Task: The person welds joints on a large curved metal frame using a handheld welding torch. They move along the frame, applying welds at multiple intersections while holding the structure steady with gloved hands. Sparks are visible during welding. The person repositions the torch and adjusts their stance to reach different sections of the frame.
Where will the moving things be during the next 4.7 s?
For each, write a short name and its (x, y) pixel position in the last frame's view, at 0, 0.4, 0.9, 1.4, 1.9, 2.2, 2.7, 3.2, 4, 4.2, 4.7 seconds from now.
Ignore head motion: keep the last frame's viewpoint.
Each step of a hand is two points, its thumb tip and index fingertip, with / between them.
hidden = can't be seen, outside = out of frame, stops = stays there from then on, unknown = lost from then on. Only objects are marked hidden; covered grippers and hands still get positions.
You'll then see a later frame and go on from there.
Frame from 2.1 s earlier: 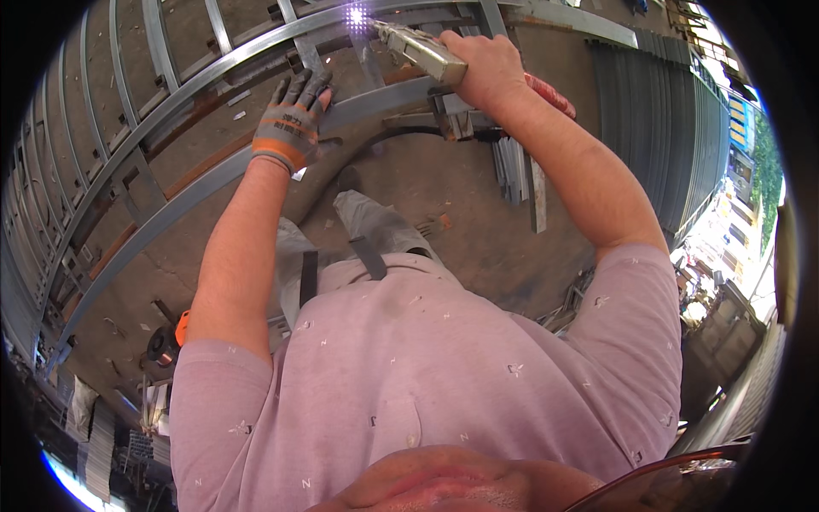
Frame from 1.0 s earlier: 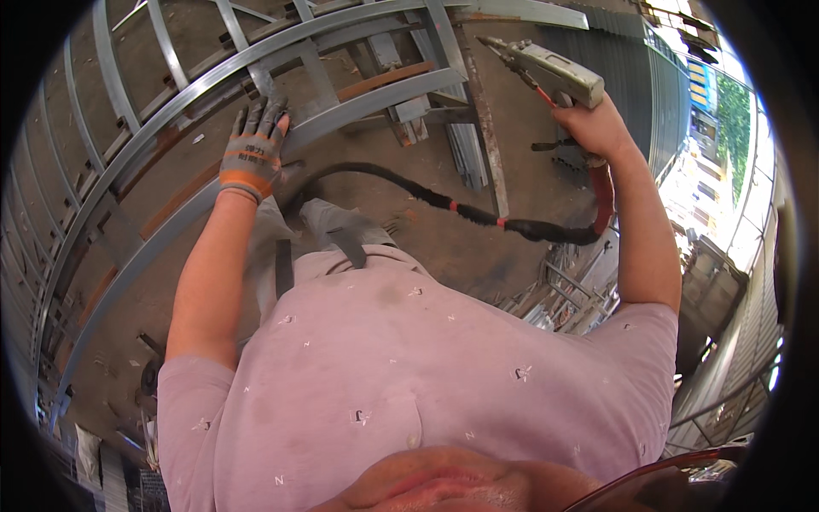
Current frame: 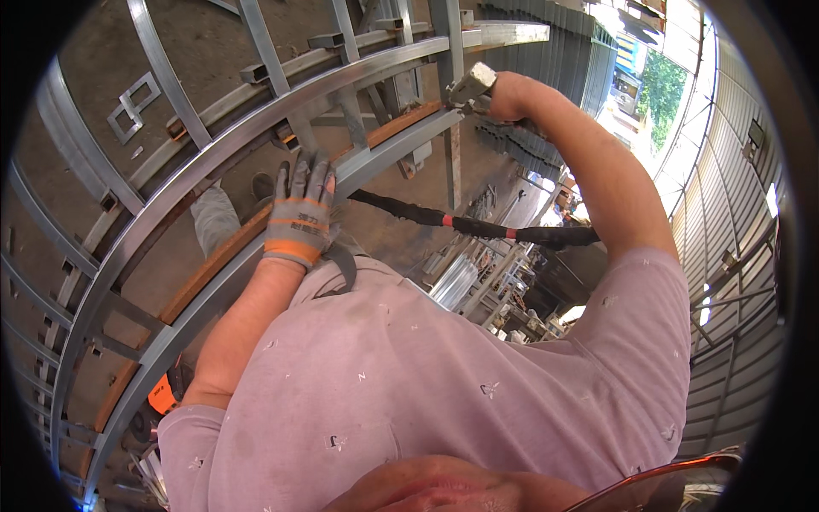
handheld welding torch: (472, 86) (466, 84) (464, 83) (462, 83) (466, 84) (468, 84) (473, 83) (571, 121) (627, 230) (644, 273) (709, 213)
black sleeved torch cable with red tape: (447, 220) (439, 221) (435, 221) (439, 220) (441, 221) (441, 221) (441, 224) (433, 263) (434, 200) (460, 197) (429, 177)
left hand: (333, 223)/(328, 166) (334, 224)/(332, 168) (340, 227)/(336, 169) (340, 229)/(338, 171) (339, 227)/(339, 170) (343, 227)/(339, 168) (343, 226)/(339, 169) (320, 212)/(322, 167) (397, 212)/(388, 166) (435, 222)/(439, 184) (325, 256)/(316, 251)
right hand: (493, 112)/(487, 107) (493, 106)/(487, 111) (485, 107)/(487, 113) (484, 104)/(492, 113) (489, 104)/(495, 112) (493, 104)/(499, 113) (497, 106)/(502, 115) (559, 162)/(560, 158) (603, 237)/(604, 217) (654, 284)/(657, 267) (728, 211)/(729, 192)

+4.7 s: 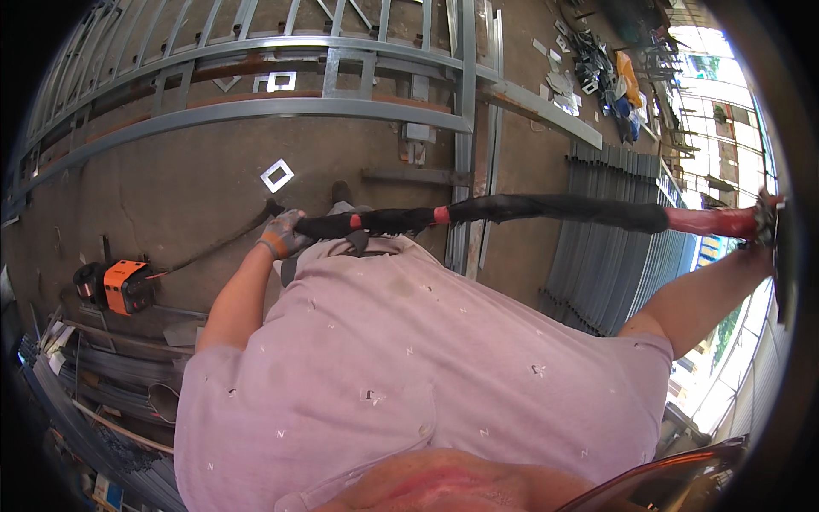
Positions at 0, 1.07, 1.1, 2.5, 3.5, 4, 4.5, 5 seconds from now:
handheld welding torch: (769, 224) (378, 69) (377, 70) (373, 74) (381, 75) (413, 71) (413, 82) (411, 83)
black sleeved torch cable with red tape: (440, 215) (376, 213) (376, 213) (375, 209) (374, 208) (383, 200) stops
left hand: (306, 231)/(302, 218) (277, 245)/(267, 229) (277, 246)/(267, 229) (279, 242)/(270, 226) (277, 241)/(268, 220) (283, 224)/(275, 205) stops

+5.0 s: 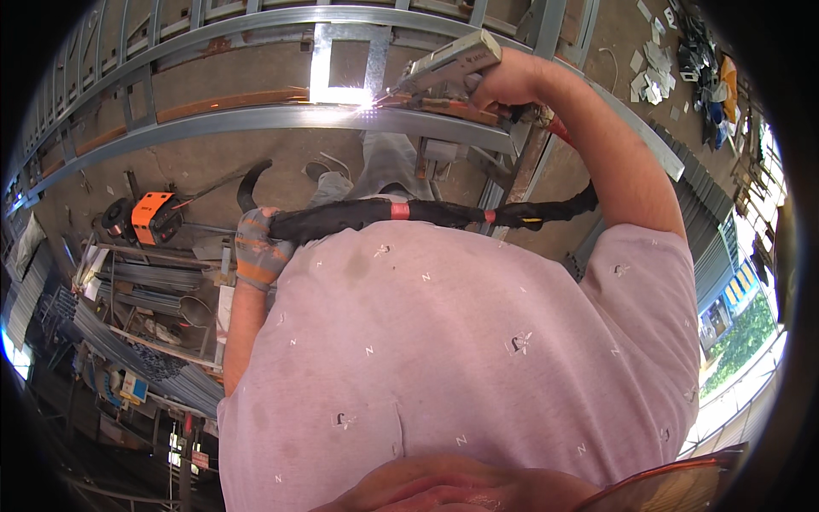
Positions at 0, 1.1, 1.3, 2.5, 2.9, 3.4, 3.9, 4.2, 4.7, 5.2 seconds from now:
handheld welding torch: (450, 64) (458, 66) (461, 68) (202, 50) (173, 63) (175, 71) (177, 72) (175, 72) (180, 67) (186, 65)
black sleeved torch cable with red tape: (399, 210) (400, 205) (399, 203) (253, 191) (242, 188) (245, 184) (254, 182) stops
left hand: (286, 232)/(278, 211) (282, 222)/(275, 201) (280, 220)/(275, 199) (186, 217)/(177, 202) (182, 231)/(171, 218) stops
right hand: (474, 108)/(476, 98) (481, 113)/(489, 106) (481, 114)/(491, 109) (195, 79)/(222, 73) (164, 87)/(191, 75) (164, 94)/(188, 84) (166, 98)/(189, 86) (170, 100)/(188, 88) (186, 95)/(199, 86) (194, 91)/(205, 81)

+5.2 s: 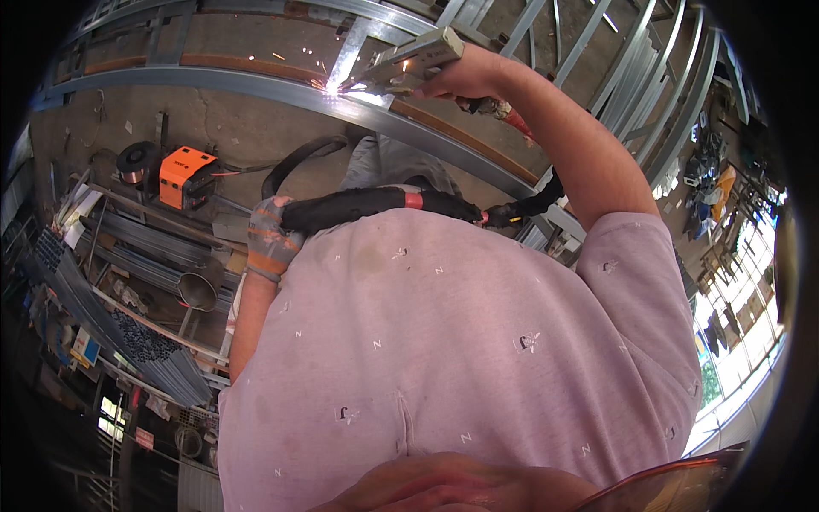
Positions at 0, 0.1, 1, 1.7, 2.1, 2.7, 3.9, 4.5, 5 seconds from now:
handheld welding torch: (415, 58) (415, 58) (423, 65) (435, 63) (458, 85) (454, 83) (456, 82) (461, 84) (503, 67)
black sleeved torch cable with red tape: (407, 200) (407, 200) (408, 200) (409, 200) (415, 204) (413, 205) (413, 202) (413, 197) (396, 179)
left hand: (298, 221)/(290, 200) (298, 220)/(290, 199) (301, 213)/(294, 194) (301, 212)/(295, 194) (305, 211)/(301, 191) (304, 213)/(299, 194) (302, 211)/(297, 190) (301, 203)/(297, 181) (280, 185)/(274, 165)
right hand: (417, 94)/(424, 89) (418, 95)/(424, 89) (419, 101)/(429, 94) (432, 96)/(442, 93) (456, 116)/(467, 114) (455, 121)/(463, 112) (468, 125)/(470, 114) (471, 127)/(471, 117) (492, 99)/(496, 100)

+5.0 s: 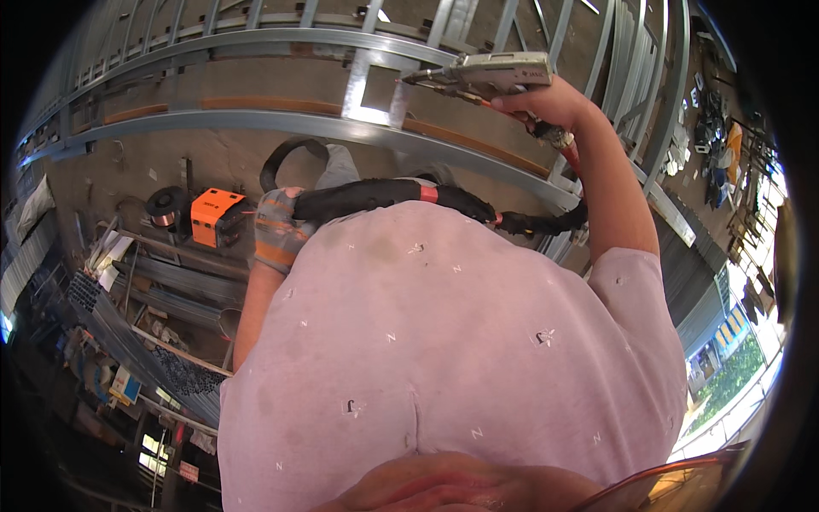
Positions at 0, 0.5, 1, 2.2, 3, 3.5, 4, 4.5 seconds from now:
handheld welding torch: (496, 72) (359, 40) (245, 54) (244, 62) (250, 62) (255, 62) (277, 67) (281, 67)
black sleeved torch cable with red tape: (420, 192) (330, 180) (282, 193) (281, 192) (283, 193) (279, 190) (282, 190) (285, 189)
left hand: (312, 210)/(305, 193) (239, 202)/(236, 185) (207, 224)/(204, 204) (202, 223)/(199, 203) (205, 223)/(200, 204) (199, 221)/(197, 200) (204, 212)/(200, 194) (205, 213)/(200, 194)
right hand: (493, 103)/(497, 104) (349, 64)/(365, 64) (235, 79)/(257, 74) (242, 94)/(257, 81) (253, 94)/(266, 78) (255, 93)/(270, 79) (276, 98)/(290, 82) (286, 101)/(296, 82)

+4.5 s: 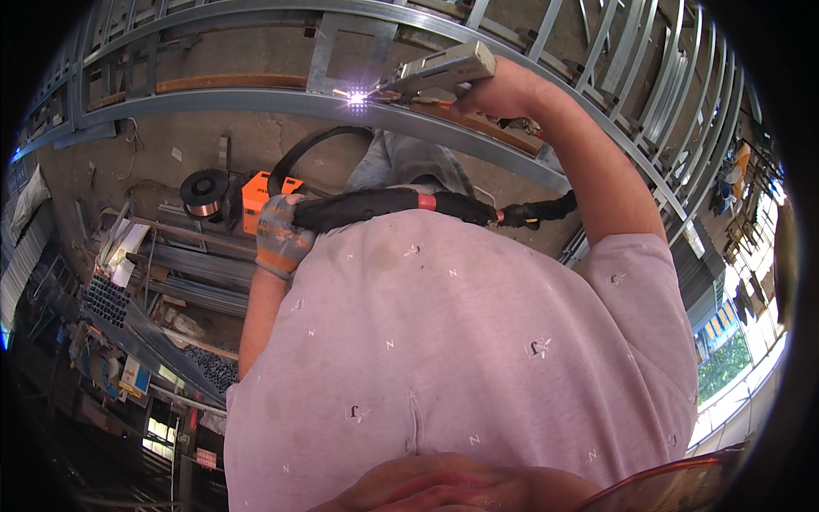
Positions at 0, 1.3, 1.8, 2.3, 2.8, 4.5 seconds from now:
handheld welding torch: (443, 70) (450, 70) (451, 71) (502, 30) outside (244, 23)
black sleeved torch cable with red tape: (418, 200) (420, 196) (417, 190) (404, 164) (338, 134) (252, 155)
left hand: (308, 218)/(304, 196) (306, 218)/(305, 195) (306, 210)/(304, 192) (288, 201)/(280, 178) (244, 180)/(233, 150) (173, 177)/(172, 154)
right hand: (453, 114)/(453, 91) (465, 113)/(463, 92) (467, 116)/(467, 96) (495, 65)/(500, 60) (418, 14)/(428, 12) (231, 53)/(248, 35)

